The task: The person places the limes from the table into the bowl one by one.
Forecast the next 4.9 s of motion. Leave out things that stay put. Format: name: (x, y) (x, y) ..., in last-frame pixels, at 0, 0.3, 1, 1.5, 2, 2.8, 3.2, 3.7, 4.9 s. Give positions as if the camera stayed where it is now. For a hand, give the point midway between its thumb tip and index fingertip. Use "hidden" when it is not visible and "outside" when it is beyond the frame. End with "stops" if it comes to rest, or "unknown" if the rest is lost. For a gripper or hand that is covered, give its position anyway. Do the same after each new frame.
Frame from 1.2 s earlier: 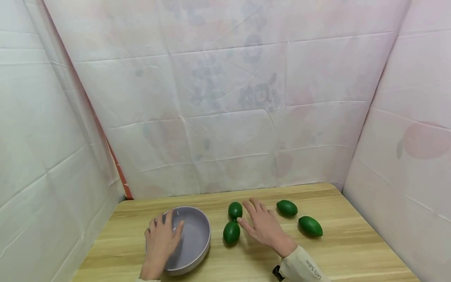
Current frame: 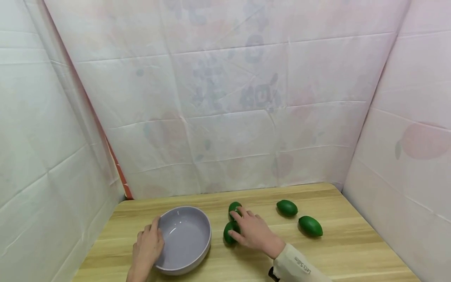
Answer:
green lime: (231, 233) (231, 233) (231, 234) (231, 234) (229, 230) (218, 213) (208, 210) (194, 215) (184, 233)
right hand: (236, 225) (234, 229) (231, 237) (232, 238) (230, 233) (218, 218) (207, 214) (194, 219) (181, 239)

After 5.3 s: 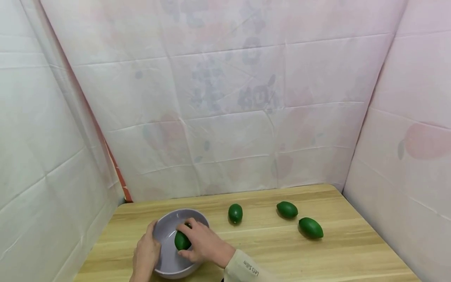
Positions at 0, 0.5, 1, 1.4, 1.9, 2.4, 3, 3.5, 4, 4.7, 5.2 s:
green lime: (183, 238) (184, 242) (184, 246) (185, 247) (185, 247) (184, 248) (186, 249) stops
right hand: (181, 245) (182, 248) (183, 250) (184, 253) (184, 253) (182, 253) (182, 249) (195, 217) (216, 203) (228, 207) (230, 215)

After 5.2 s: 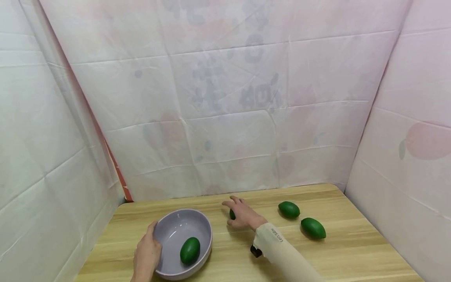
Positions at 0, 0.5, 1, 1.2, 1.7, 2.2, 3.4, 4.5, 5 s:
green lime: (235, 214) (236, 214) (235, 213) (235, 212) (232, 207) (223, 207) (204, 223) (200, 229) (200, 233)
right hand: (232, 215) (234, 218) (236, 218) (235, 215) (231, 211) (222, 209) (201, 226) (198, 235) (196, 240)

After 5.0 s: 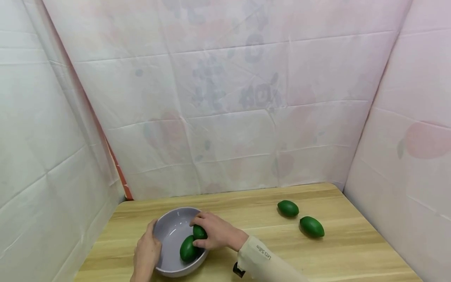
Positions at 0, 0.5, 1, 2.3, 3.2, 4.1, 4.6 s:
green lime: (200, 232) (199, 236) (197, 242) stops
right hand: (196, 238) (196, 242) (199, 244) (198, 239) (221, 209) (263, 199) (286, 203)

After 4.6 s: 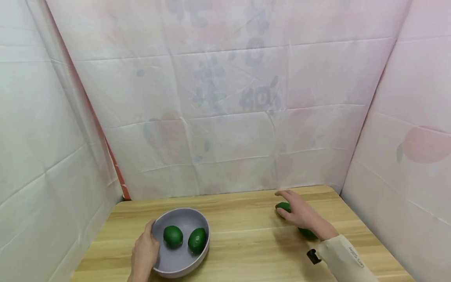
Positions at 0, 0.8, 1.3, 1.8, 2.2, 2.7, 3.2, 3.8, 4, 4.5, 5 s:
green lime: (308, 231) (308, 231) (308, 231) (306, 229) (305, 231) (304, 232) (304, 229) (295, 219) (290, 215) (276, 208) (260, 205)
right hand: (285, 204) (313, 217) (314, 224) (311, 228) (308, 231) (306, 232) (305, 229) (296, 218) (291, 213) (278, 207) (262, 207)

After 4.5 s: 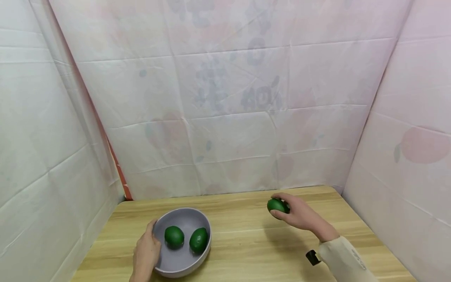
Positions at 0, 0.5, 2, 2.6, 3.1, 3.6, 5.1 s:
green lime: (278, 208) (261, 205) (214, 225) (202, 232) (193, 241) (186, 250) (184, 258)
right hand: (279, 207) (263, 206) (213, 227) (200, 235) (191, 245) (183, 254) (189, 259)

